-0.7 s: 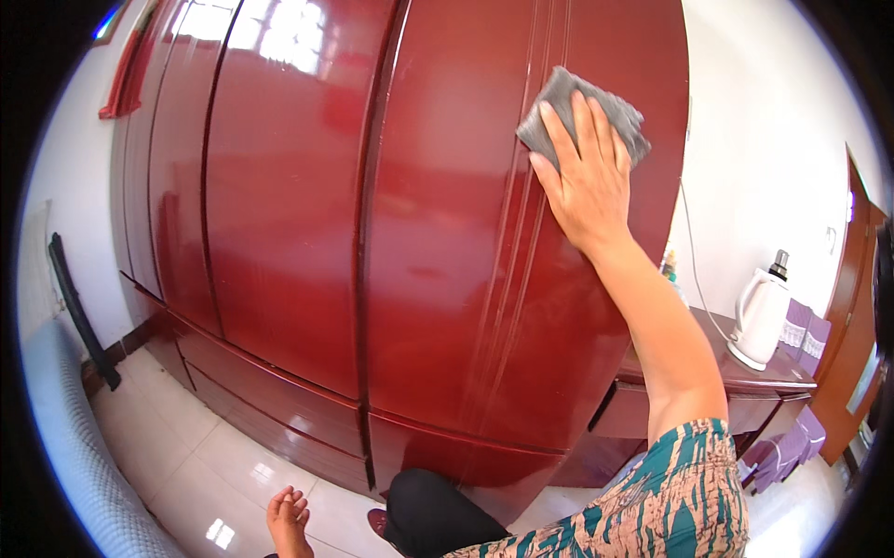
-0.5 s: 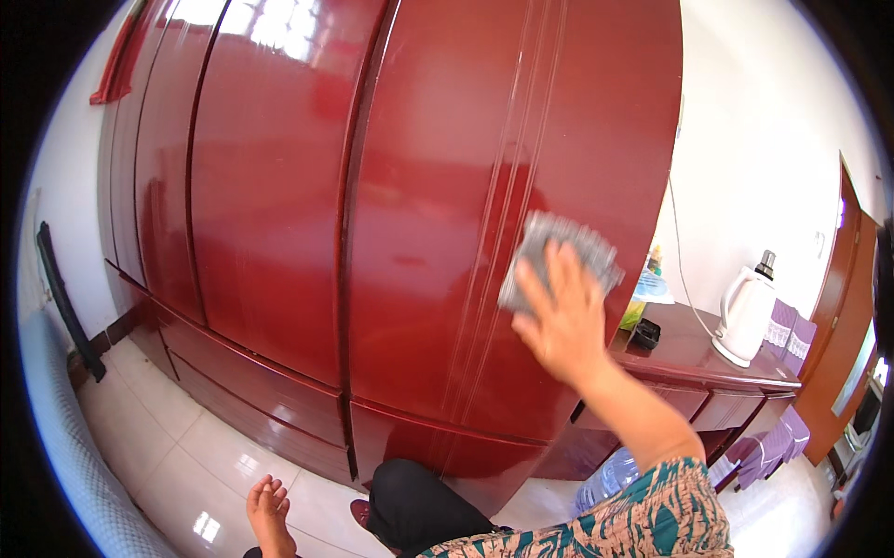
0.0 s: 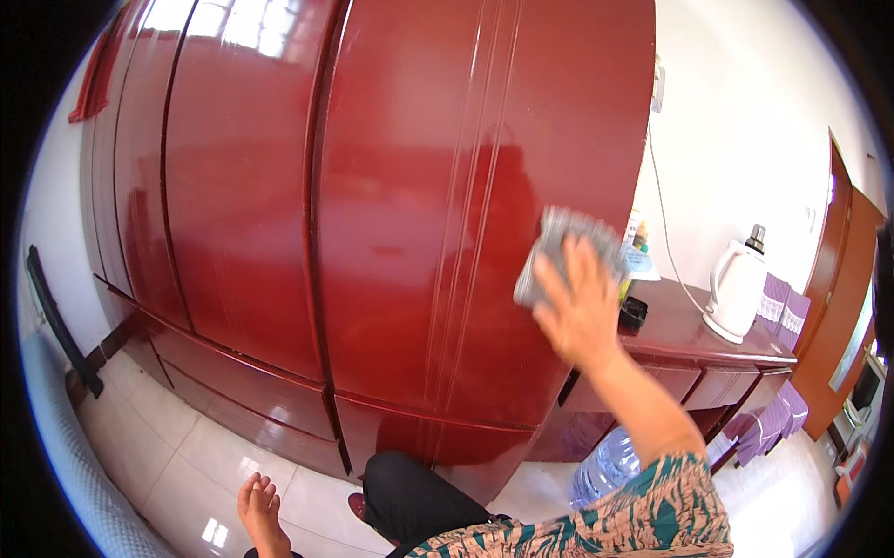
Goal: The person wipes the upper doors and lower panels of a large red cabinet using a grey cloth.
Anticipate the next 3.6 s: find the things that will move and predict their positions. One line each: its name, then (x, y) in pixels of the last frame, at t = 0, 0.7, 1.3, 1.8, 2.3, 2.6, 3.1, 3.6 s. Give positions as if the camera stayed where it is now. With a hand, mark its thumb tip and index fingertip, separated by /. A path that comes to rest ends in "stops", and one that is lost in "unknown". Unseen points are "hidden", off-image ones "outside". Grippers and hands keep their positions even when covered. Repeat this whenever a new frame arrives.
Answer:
grey cloth: (570, 261) (557, 380) (588, 220) (506, 406) (461, 174) (389, 324) (354, 148) (573, 173)
right hand: (541, 307)/(542, 262) (530, 414)/(528, 385) (560, 253)/(577, 202) (500, 437)/(483, 415) (443, 212)/(432, 159) (397, 365)/(365, 340) (344, 202)/(326, 162) (545, 206)/(553, 156)

